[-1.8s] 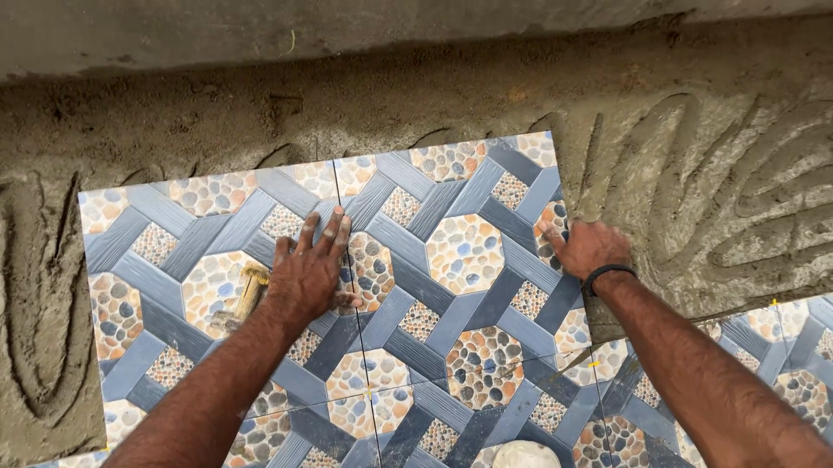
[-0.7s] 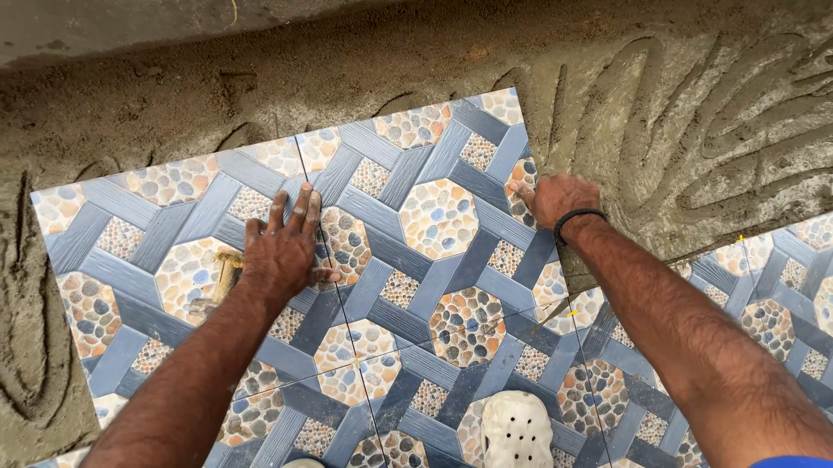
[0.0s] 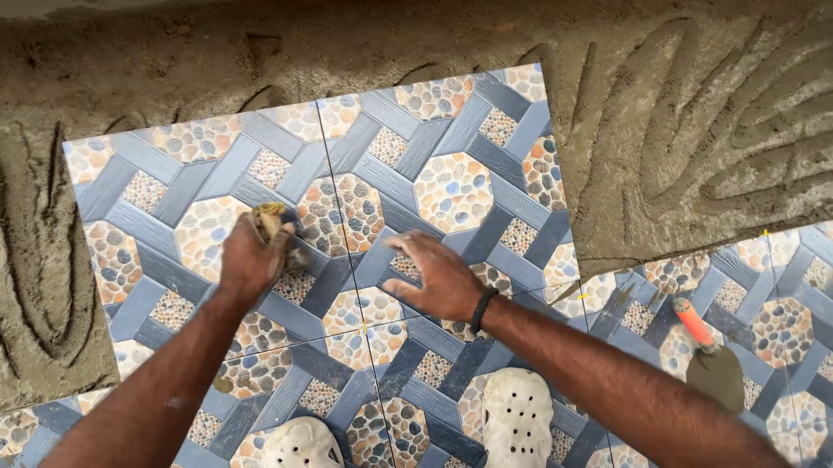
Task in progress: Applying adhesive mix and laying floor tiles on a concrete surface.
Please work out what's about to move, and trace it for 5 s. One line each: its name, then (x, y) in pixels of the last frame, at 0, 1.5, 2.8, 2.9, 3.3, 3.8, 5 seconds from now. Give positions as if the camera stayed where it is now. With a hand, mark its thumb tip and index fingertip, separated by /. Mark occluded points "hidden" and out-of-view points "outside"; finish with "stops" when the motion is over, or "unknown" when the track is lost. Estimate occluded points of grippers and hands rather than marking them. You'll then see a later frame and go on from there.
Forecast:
small wooden-handled hammer: (279, 242) (456, 175) (470, 115) (468, 125) (416, 202) (372, 259) (541, 211)
left hand: (289, 228)/(274, 228) (350, 254)/(330, 158) (348, 249)/(332, 153) (348, 250)/(332, 152) (346, 252)/(329, 154) (348, 249)/(324, 148) (346, 247)/(324, 143)
right hand: (393, 279)/(394, 245) (451, 170)/(446, 158) (464, 117)/(462, 105) (462, 117)/(460, 108) (416, 197)/(413, 192) (359, 262)/(359, 258) (532, 196)/(534, 189)

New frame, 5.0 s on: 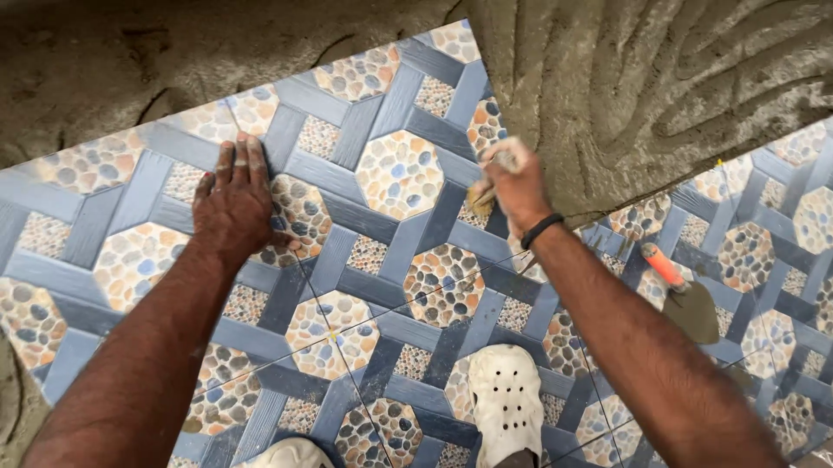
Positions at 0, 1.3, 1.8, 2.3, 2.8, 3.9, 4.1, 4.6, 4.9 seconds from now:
small wooden-handled hammer: (492, 181) (297, 14) (474, 68) (504, 164) (538, 184) (475, 164) (465, 151) (449, 134) (453, 139)
left hand: (293, 245)/(247, 133) (281, 243)/(245, 135) (280, 246)/(240, 135) (285, 247)/(240, 136) (282, 248)/(241, 141) (283, 246)/(239, 141) (285, 248)/(240, 142) (282, 247)/(240, 144) (274, 237)/(238, 139)
right hand: (482, 165)/(484, 158) (281, 8)/(281, 0) (474, 36)/(473, 25) (502, 140)/(504, 134) (528, 173)/(531, 163) (468, 160)/(464, 156) (456, 144)/(455, 138) (438, 133)/(436, 131) (447, 137)/(440, 132)

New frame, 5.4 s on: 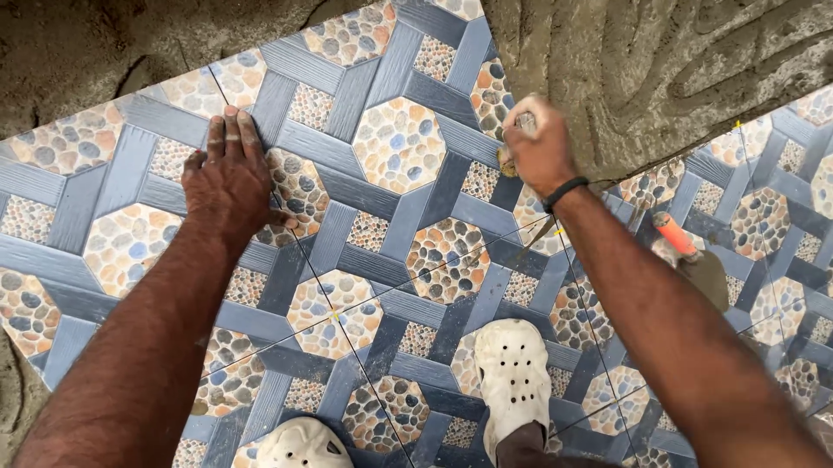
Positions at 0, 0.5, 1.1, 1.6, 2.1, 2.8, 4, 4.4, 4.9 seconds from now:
small wooden-handled hammer: (517, 140) (522, 148) (539, 131) (523, 137) (467, 96) (339, 57) (417, 45) (444, 63) (467, 57)
right hand: (513, 122)/(509, 116) (513, 140)/(513, 132) (529, 120)/(530, 113) (520, 124)/(518, 115) (461, 72)/(457, 69) (330, 69)/(326, 63) (403, 49)/(397, 5) (439, 55)/(438, 17) (467, 41)/(470, 11)

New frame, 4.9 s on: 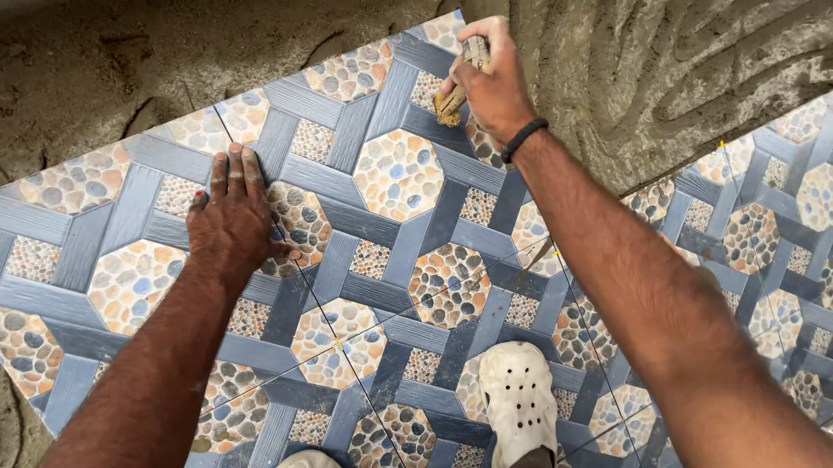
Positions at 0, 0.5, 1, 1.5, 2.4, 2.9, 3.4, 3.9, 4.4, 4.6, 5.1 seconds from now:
small wooden-handled hammer: (461, 81) (479, 117) (514, 119) (535, 174) (471, 205) (377, 237) (304, 158) (307, 137) (358, 263) (383, 237) (519, 156)
right hand: (460, 65)/(461, 36) (472, 96)/(467, 73) (515, 102)/(517, 89) (540, 141)/(551, 127) (469, 190)/(468, 173) (360, 242)/(352, 221) (310, 165)/(295, 143) (296, 136)/(284, 116) (349, 265)/(343, 255) (375, 247)/(370, 234) (523, 146)/(522, 137)

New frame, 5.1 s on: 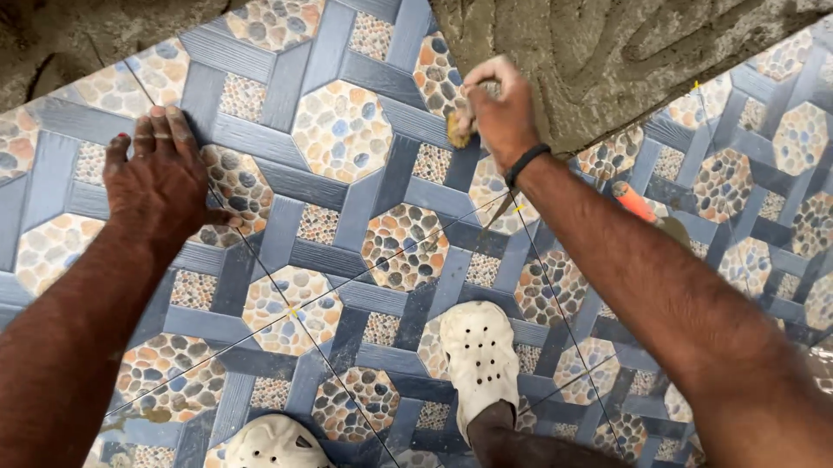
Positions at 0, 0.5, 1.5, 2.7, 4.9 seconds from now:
small wooden-handled hammer: (471, 112) (467, 138) (571, 196) (407, 217) (354, 115)
yellow cross tile spacer: (517, 209) (517, 210) (518, 213) hidden (144, 40)
left hand: (237, 233)/(174, 115) (240, 225)/(168, 114) (416, 250)/(416, 186) (91, 59)/(92, 57) (165, 171)/(136, 200)
right hand: (473, 100)/(472, 90) (464, 114)/(461, 104) (526, 225)/(519, 216) (412, 185)/(401, 165) (320, 123)/(318, 112)

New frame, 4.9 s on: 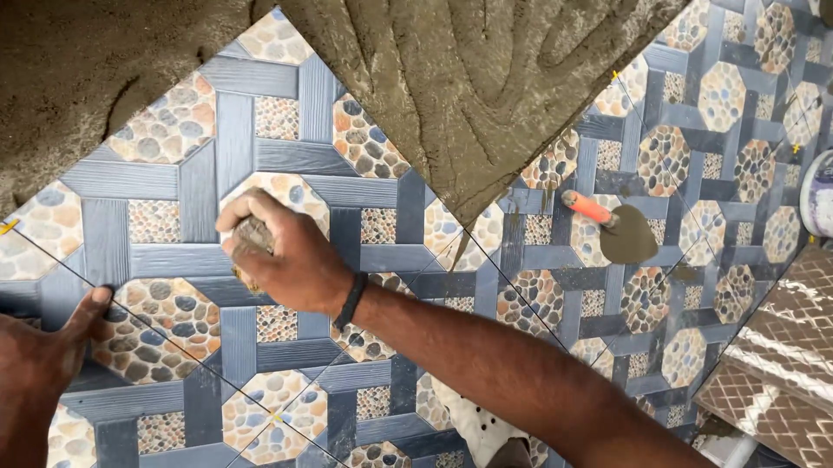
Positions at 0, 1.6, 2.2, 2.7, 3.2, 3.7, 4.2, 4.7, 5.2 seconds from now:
small wooden-handled hammer: (252, 247) (481, 339) (700, 300) (712, 248) stops
yellow cross tile spacer: (795, 148) (795, 148) (795, 148) (795, 148) (795, 148) (723, 165) (629, 188) (503, 218) (487, 232)
right hand: (232, 243)/(227, 232) (457, 337)/(461, 308) (573, 291)/(595, 274) (735, 201)/(764, 192) (733, 196)/(773, 195) (738, 200)/(741, 201) (615, 200)/(618, 187) (504, 232)/(504, 220) (489, 231)/(494, 227)

